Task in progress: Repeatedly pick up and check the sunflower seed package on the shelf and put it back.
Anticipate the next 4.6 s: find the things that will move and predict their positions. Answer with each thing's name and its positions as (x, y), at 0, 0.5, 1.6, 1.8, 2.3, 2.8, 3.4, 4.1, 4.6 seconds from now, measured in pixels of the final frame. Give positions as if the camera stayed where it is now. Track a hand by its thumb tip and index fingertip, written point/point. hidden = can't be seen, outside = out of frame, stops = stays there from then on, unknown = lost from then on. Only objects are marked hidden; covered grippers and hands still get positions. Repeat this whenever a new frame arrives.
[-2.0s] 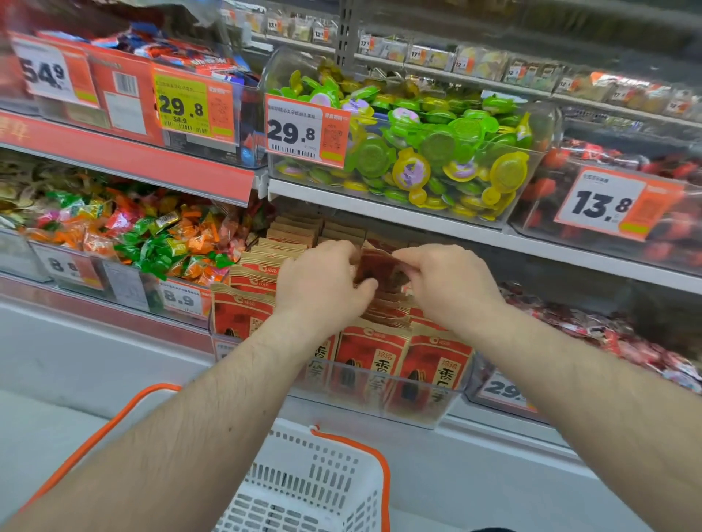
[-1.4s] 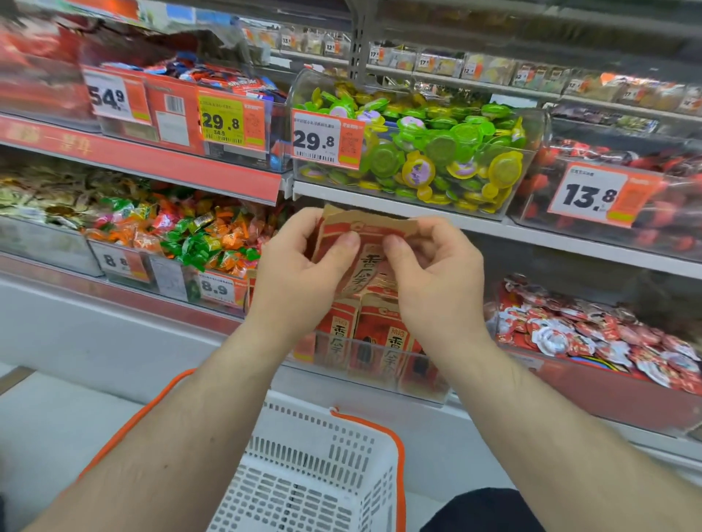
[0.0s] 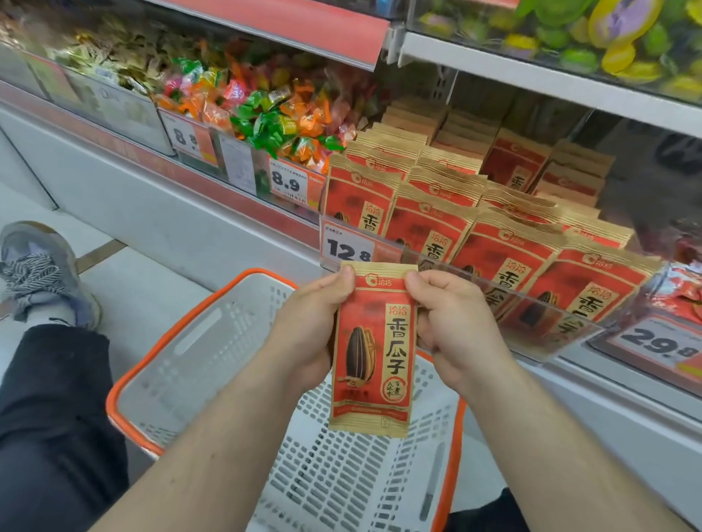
red and tan sunflower seed packet: (374, 349) (368, 339) (364, 295) (355, 304) (367, 349) (372, 351) (360, 328) (361, 331) (374, 347)
left hand: (353, 268)/(382, 280) (339, 262)/(372, 274) (358, 286)/(365, 269) (362, 297)/(363, 277) (380, 342)/(391, 319) (376, 334)/(396, 355) (350, 311)/(364, 316) (346, 308)/(396, 318) (340, 305)/(369, 307)
right hand: (407, 274)/(391, 289) (387, 299)/(387, 336) (385, 381)/(372, 320) (361, 383)/(362, 320) (389, 302)/(389, 324) (384, 301)/(381, 327) (372, 373)/(377, 396) (361, 329)/(381, 322) (403, 288)/(391, 312)

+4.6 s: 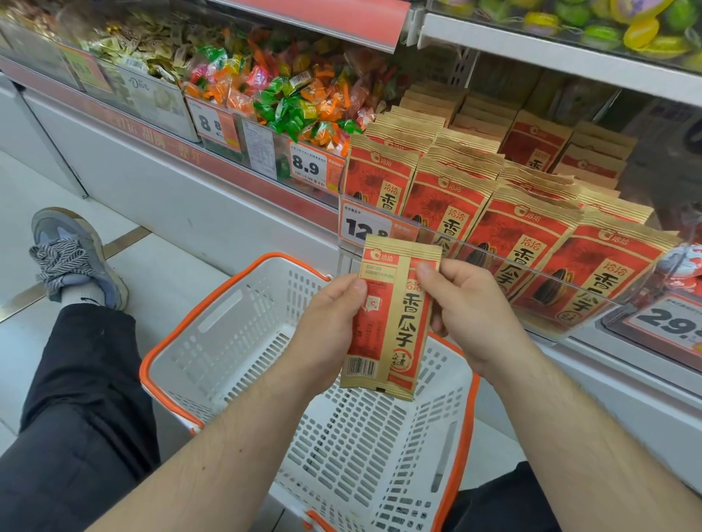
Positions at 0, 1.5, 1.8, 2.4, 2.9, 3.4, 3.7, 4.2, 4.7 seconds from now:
red and tan sunflower seed packet: (391, 320) (362, 301) (367, 325) (375, 341) (364, 313) (366, 309) (359, 307) (371, 307) (378, 314)
left hand: (358, 280)/(386, 283) (347, 260)/(362, 263) (380, 289)/(383, 297) (384, 310)/(391, 332) (358, 272)/(366, 280) (357, 270)/(367, 280) (348, 272)/(365, 278) (342, 262)/(377, 269) (374, 284)/(382, 279)
right hand: (419, 263)/(407, 287) (365, 351)/(374, 318) (378, 294)/(381, 313) (393, 292)/(394, 313) (373, 363)/(392, 373) (389, 362)/(394, 376) (383, 362)/(385, 370) (375, 337)/(379, 318) (386, 340)/(381, 331)

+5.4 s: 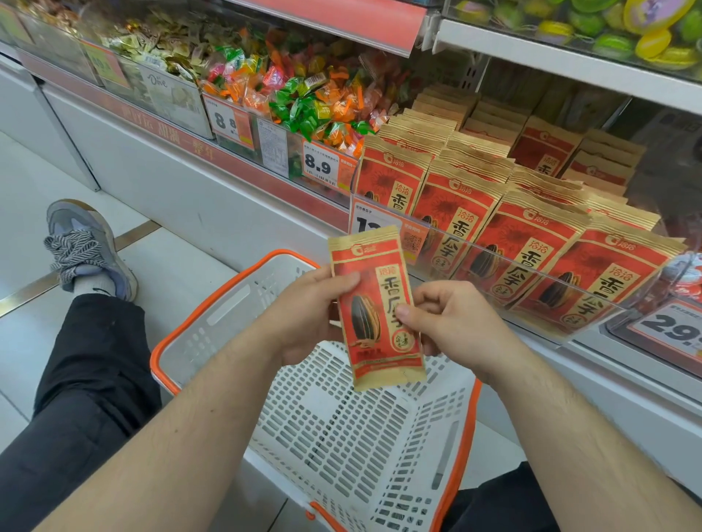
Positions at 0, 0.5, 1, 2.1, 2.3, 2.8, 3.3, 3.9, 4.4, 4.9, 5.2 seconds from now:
red and tan sunflower seed packet: (376, 308) (367, 331) (409, 311) (613, 121) (576, 137) (535, 162) (555, 156) (543, 151) stops
red and tan sunflower seed packet: hidden hidden hidden hidden hidden hidden hidden (545, 187) (567, 146) (563, 63) (457, 221)
left hand: (364, 276)/(375, 276) (346, 297)/(363, 311) (395, 231)/(414, 251) (578, 202)/(550, 174) (569, 216)/(552, 180) (546, 236)/(547, 190) (569, 145)/(529, 163) (541, 174)/(517, 180) (538, 110)/(565, 118) outside (447, 152)/(463, 155)
right hand: (395, 307)/(395, 316) (379, 318)/(374, 334) (414, 299)/(413, 297) (622, 134)/(614, 144) (584, 141)/(578, 162) (549, 153)/(553, 156) (561, 146)/(559, 158) (538, 173)/(542, 162) (575, 145)/(571, 147) (613, 18)/(574, 72) (483, 182)/(472, 208)

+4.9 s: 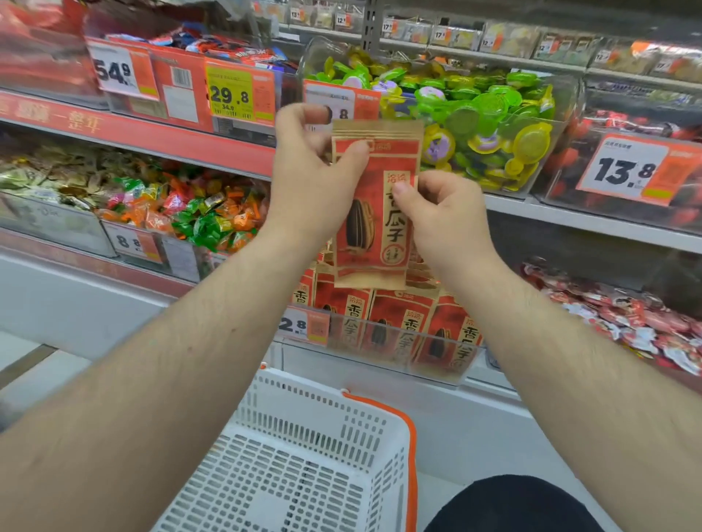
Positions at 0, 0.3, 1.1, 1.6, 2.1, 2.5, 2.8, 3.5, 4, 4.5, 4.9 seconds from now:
red and tan sunflower seed packet: (375, 205) (341, 313) (328, 407) (319, 396) (310, 377) (308, 369) (299, 380) (308, 438) (313, 441) (294, 410) (296, 409)
left hand: (359, 147)/(333, 125) (320, 263)/(333, 263) (299, 343)/(325, 346) (289, 345)/(312, 349) (284, 351)/(305, 351) (290, 367)/(299, 344) (293, 367)/(295, 352) (320, 421)/(330, 383) (316, 414)/(331, 406) (291, 385)/(290, 374) (288, 386)/(291, 375)
right hand: (394, 180)/(387, 206) (352, 280)/(350, 300) (348, 334)/(332, 354) (336, 354)/(340, 390) (321, 391)/(319, 401) (334, 437)/(313, 388) (327, 449)/(304, 393) (316, 382)/(318, 406) (316, 380)/(315, 403) (318, 451)/(329, 469) (322, 449)/(334, 468)

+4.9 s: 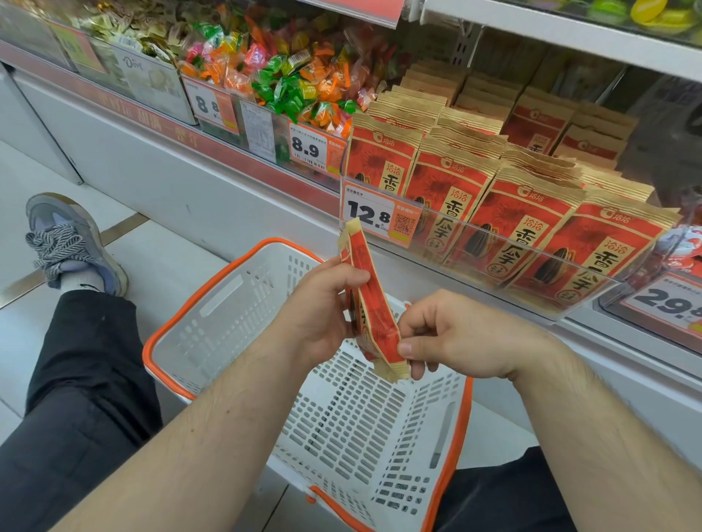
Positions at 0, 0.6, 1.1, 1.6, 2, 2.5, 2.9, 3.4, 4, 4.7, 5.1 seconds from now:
red and tan sunflower seed packet: (372, 302) (368, 298) (386, 315) (385, 310) (376, 293) (375, 286) (369, 300) (374, 322) (366, 309) (354, 312) (372, 280)
left hand: (365, 278)/(369, 267) (353, 259)/(374, 246) (359, 254)/(392, 265) (353, 247)/(388, 259) (331, 237)/(373, 249) (354, 271)/(372, 248) (374, 273)/(372, 262) (395, 313)/(397, 276) (365, 282)/(372, 285) (353, 295)/(375, 262) (340, 265)/(370, 256)
right hand: (395, 347)/(409, 367) (364, 319)/(367, 314) (416, 259)/(408, 289) (418, 257)/(400, 285) (397, 300)/(392, 305) (398, 324)/(388, 301) (380, 357)/(389, 315) (398, 278)/(397, 299) (379, 336)/(400, 351) (374, 339)/(373, 314) (364, 312)/(379, 283)

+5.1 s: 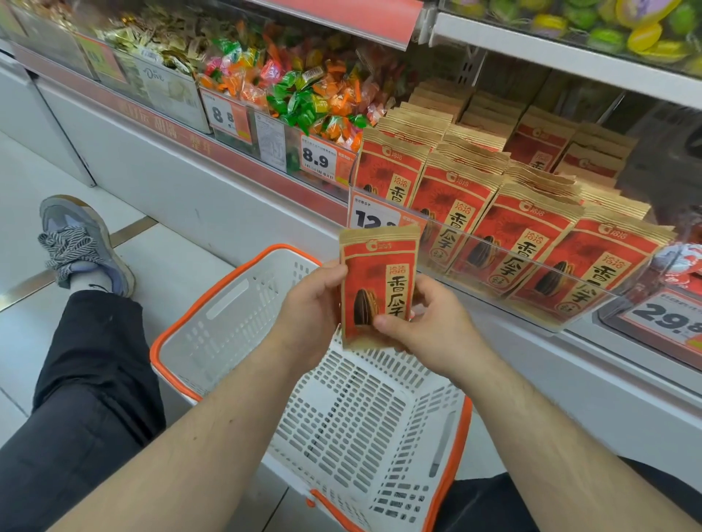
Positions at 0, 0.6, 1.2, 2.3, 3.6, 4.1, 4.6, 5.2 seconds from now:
red and tan sunflower seed packet: (377, 287) (385, 284) (489, 263) (547, 153) (531, 158) (536, 155) hidden hidden
red and tan sunflower seed packet: hidden hidden hidden hidden hidden (550, 179) (554, 136) (548, 39)
left hand: (347, 271)/(376, 264) (375, 260)/(389, 257) (513, 162)/(512, 203) (511, 220)/(545, 184) (575, 162)/(520, 188) (570, 167)/(512, 196) (520, 111)/(557, 114) outside
right hand: (369, 318)/(384, 290) (389, 298)/(394, 279) (530, 239)/(514, 258) (567, 143)/(556, 154) (559, 144)/(555, 143) (561, 154)/(551, 159) (612, 56)/(554, 141) (550, 65)/(540, 83)

